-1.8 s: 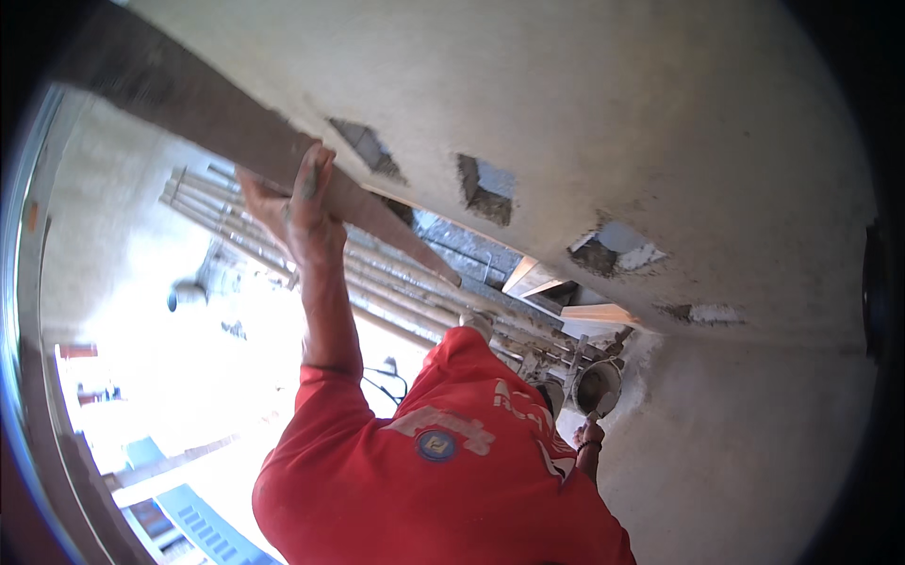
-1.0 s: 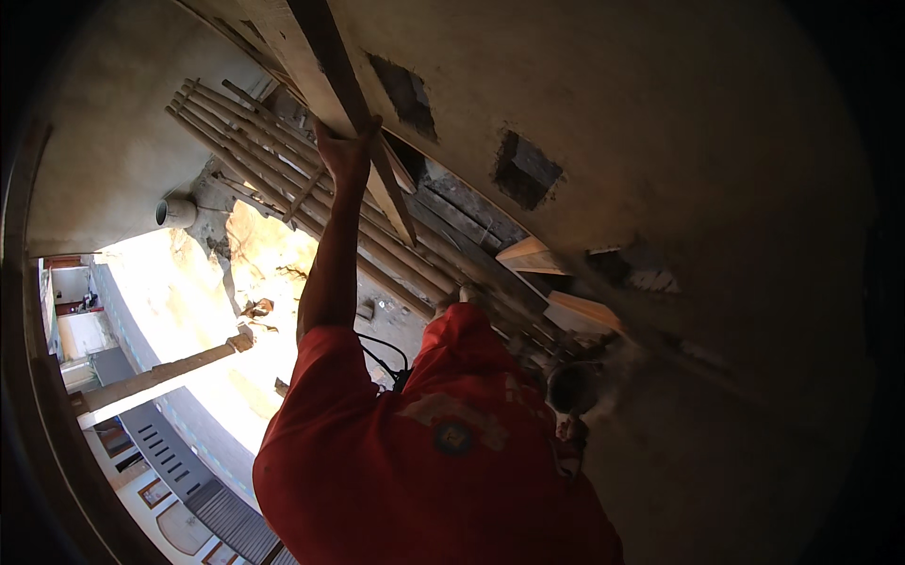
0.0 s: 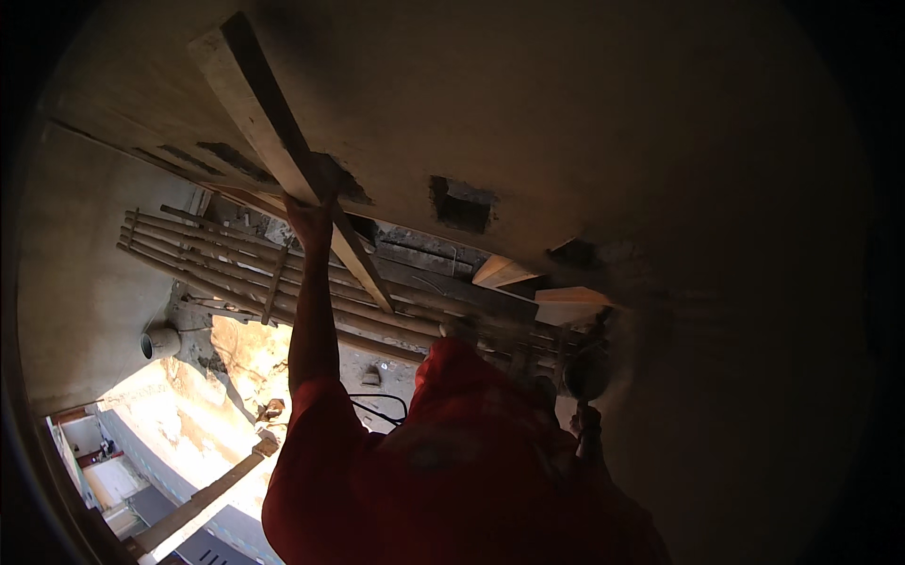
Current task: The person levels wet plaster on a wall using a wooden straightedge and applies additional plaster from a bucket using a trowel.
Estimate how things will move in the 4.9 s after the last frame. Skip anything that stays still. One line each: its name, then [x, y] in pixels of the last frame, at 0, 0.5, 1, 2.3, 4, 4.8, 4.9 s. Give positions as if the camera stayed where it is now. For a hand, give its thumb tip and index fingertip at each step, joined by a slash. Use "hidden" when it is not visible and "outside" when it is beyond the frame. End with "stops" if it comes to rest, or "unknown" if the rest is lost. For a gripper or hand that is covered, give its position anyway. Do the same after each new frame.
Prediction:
long wooden straightedge: [307, 184] [296, 192] [293, 196] [428, 312] stops
metal trowel: hidden [579, 413] [579, 411] [556, 453] hidden [547, 557] [573, 536]
white bucket with blue lettering: hidden hidden hidden hidden hidden [552, 515] [561, 496]
left hand: [329, 192]/[292, 186] [331, 185]/[277, 180] [333, 183]/[284, 181] [532, 239]/[535, 204] [573, 354]/[570, 346] [576, 359]/[581, 349] [580, 365]/[584, 353]
right hand: [584, 393]/[582, 410] [570, 416]/[560, 427] [566, 422]/[562, 428] [541, 458]/[530, 464] [499, 507]/[489, 509] [535, 530]/[530, 538] [552, 518]/[550, 527]

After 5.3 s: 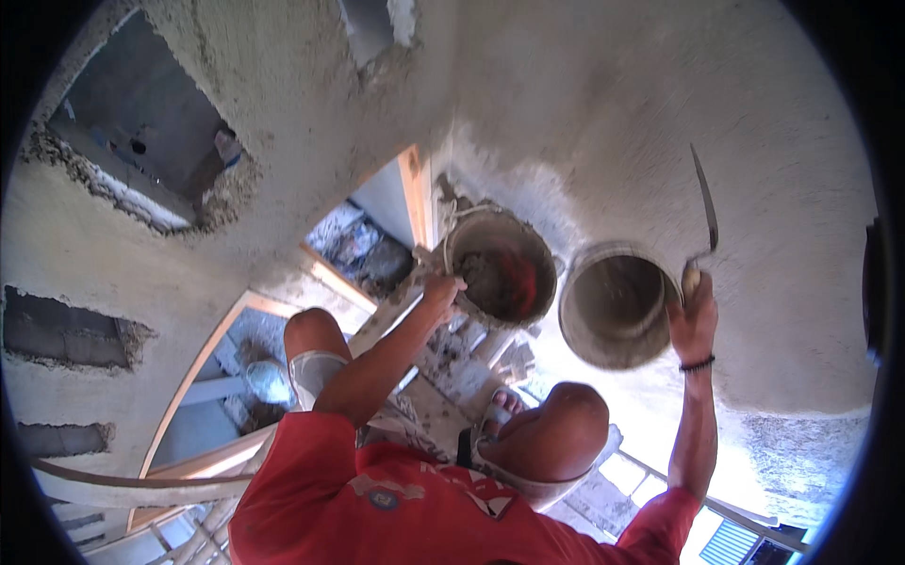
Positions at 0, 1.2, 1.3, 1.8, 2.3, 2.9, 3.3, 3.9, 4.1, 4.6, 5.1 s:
metal trowel: [707, 223] [599, 146] [598, 147] [607, 144] [702, 201] [692, 549] outside outside [702, 455] [522, 290] [514, 295]
dark plaster bucket with rope handle: [499, 267] [512, 301] [511, 302] [514, 300] [498, 293] [501, 264] [517, 271] [511, 268] [495, 267] [509, 267] [518, 265]
white bucket with blue lettering: [618, 305] [547, 213] [547, 214] [552, 207] [589, 255] [687, 495] [643, 548] [628, 517] stops
left hand: [460, 283]/[454, 265] [476, 310]/[473, 296] [477, 311]/[474, 293] [477, 308]/[475, 287] [461, 333]/[455, 311] [446, 285]/[439, 271] [454, 298]/[445, 275] [459, 322]/[460, 296] [473, 320]/[459, 297] [486, 304]/[470, 294] [488, 306]/[482, 290]
right hand: [672, 298]/[695, 269] [590, 224]/[615, 192] [593, 227]/[619, 195] [600, 226]/[627, 193] [646, 253]/[674, 237] [659, 526]/[658, 530] outside outside [663, 482]/[658, 489] [543, 292]/[548, 293] [526, 308]/[530, 317]

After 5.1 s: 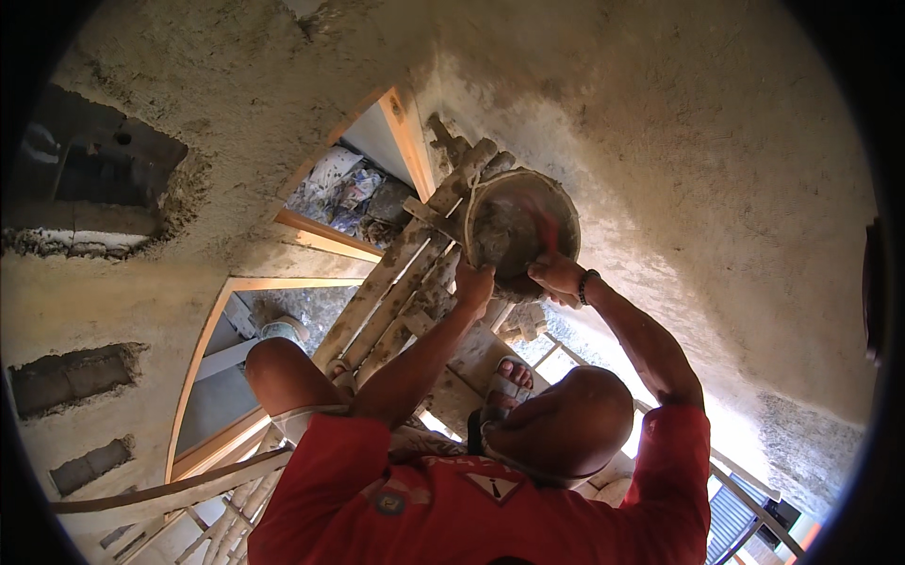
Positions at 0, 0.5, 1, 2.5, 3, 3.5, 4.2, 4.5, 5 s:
metal trowel: [520, 254] [524, 245] [532, 248] [525, 251] [529, 245] [516, 261] [510, 261] [529, 251] [536, 238]
right hand: [534, 270]/[539, 279] [541, 268]/[545, 262] [561, 249]/[565, 250] [555, 248]/[558, 249] [549, 235]/[547, 228] [532, 255]/[530, 241] [544, 266]/[545, 268] [559, 253]/[563, 253] [551, 232]/[550, 226]

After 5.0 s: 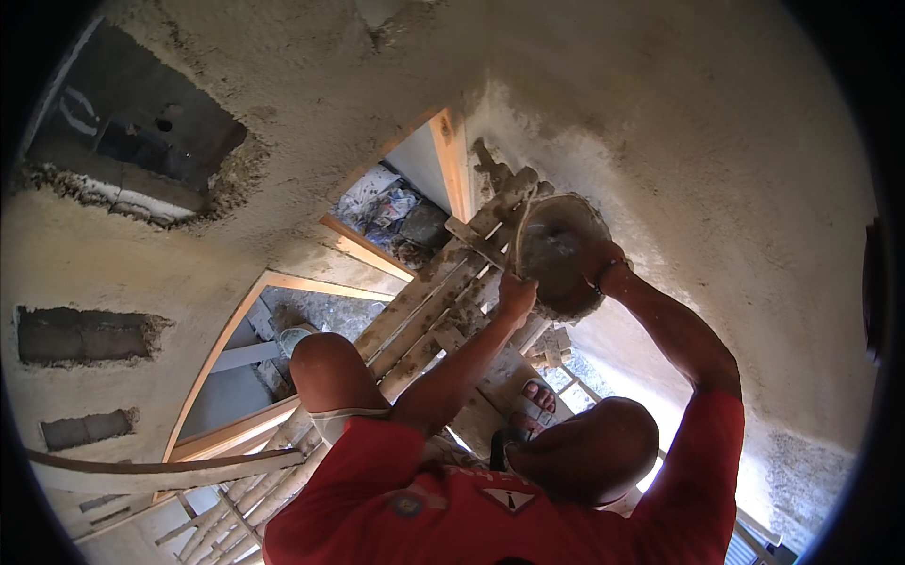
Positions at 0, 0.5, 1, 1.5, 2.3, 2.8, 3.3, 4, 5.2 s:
metal trowel: [566, 264] [551, 268] [552, 284] [566, 267] [555, 269] [560, 249] [556, 245] [556, 248] [555, 227]
dark plaster bucket with rope handle: [561, 254] [556, 250] [550, 247] [552, 250] [549, 246] [547, 243] [543, 244] [542, 237] [525, 244]
left hand: [527, 276]/[521, 257] [530, 275]/[516, 246] [528, 275]/[514, 243] [528, 278]/[512, 243] [518, 271]/[513, 258] [520, 265]/[516, 257] [517, 271]/[509, 257] [514, 266]/[508, 257] [500, 278]/[494, 270]
right hand: [580, 259]/[579, 253] [567, 281]/[572, 280] [576, 302]/[579, 299] [584, 287]/[588, 285] [568, 294]/[570, 290] [577, 269]/[582, 267] [575, 260]/[580, 258] [570, 261]/[576, 257] [585, 265]/[587, 249]

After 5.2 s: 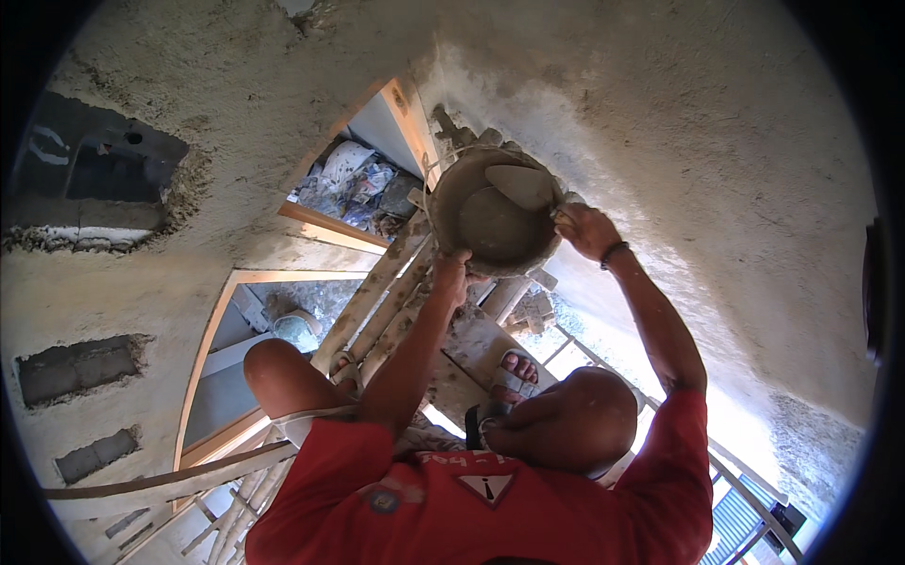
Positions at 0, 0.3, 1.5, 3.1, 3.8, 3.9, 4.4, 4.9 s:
metal trowel: [526, 189] [596, 202] [556, 191] [494, 230] [508, 222] [512, 239] [489, 254] [500, 231]
dark plaster bucket with rope handle: [496, 209] [502, 207] [505, 199] [470, 238] [486, 240] [488, 237] [489, 242] [489, 212]
left hand: [471, 247]/[467, 239] [478, 241]/[473, 232] [485, 226]/[485, 226] [451, 257]/[436, 222] [443, 255]/[427, 225] [442, 253]/[425, 224] [444, 245]/[426, 222] [455, 250]/[446, 221]
right hand: [561, 228]/[563, 210] [622, 247]/[622, 238] [584, 235]/[585, 216] [521, 234]/[526, 228] [533, 234]/[537, 229] [531, 247]/[535, 240] [516, 263]/[513, 253] [522, 264]/[526, 259]

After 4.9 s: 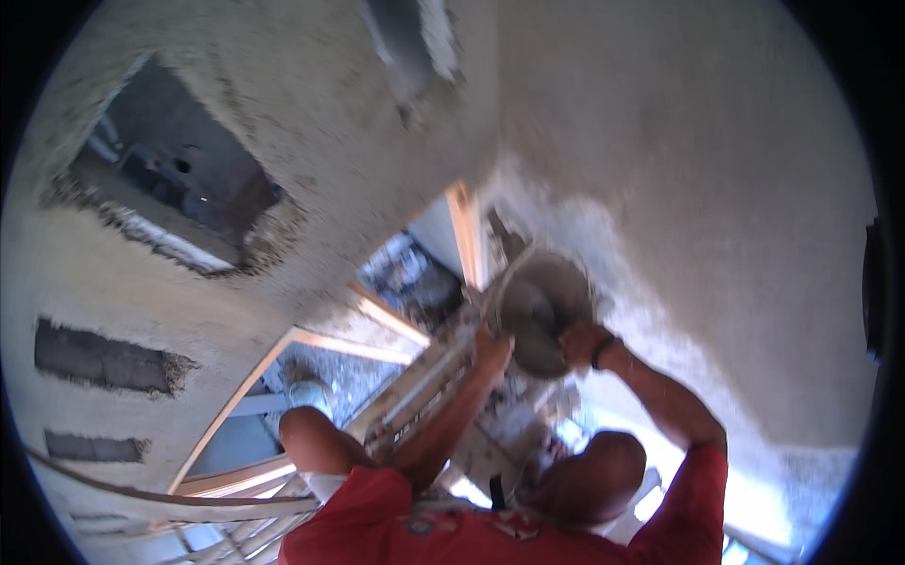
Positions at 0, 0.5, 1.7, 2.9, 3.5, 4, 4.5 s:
metal trowel: [549, 328] [593, 264] hidden hidden hidden hidden hidden
dark plaster bucket with rope handle: [542, 311] [575, 286] hidden hidden hidden hidden hidden
left hand: [511, 342]/[503, 316] [516, 328]/[516, 288] unknown
right hand: [565, 357]/[568, 353] [634, 297]/[636, 300] unknown

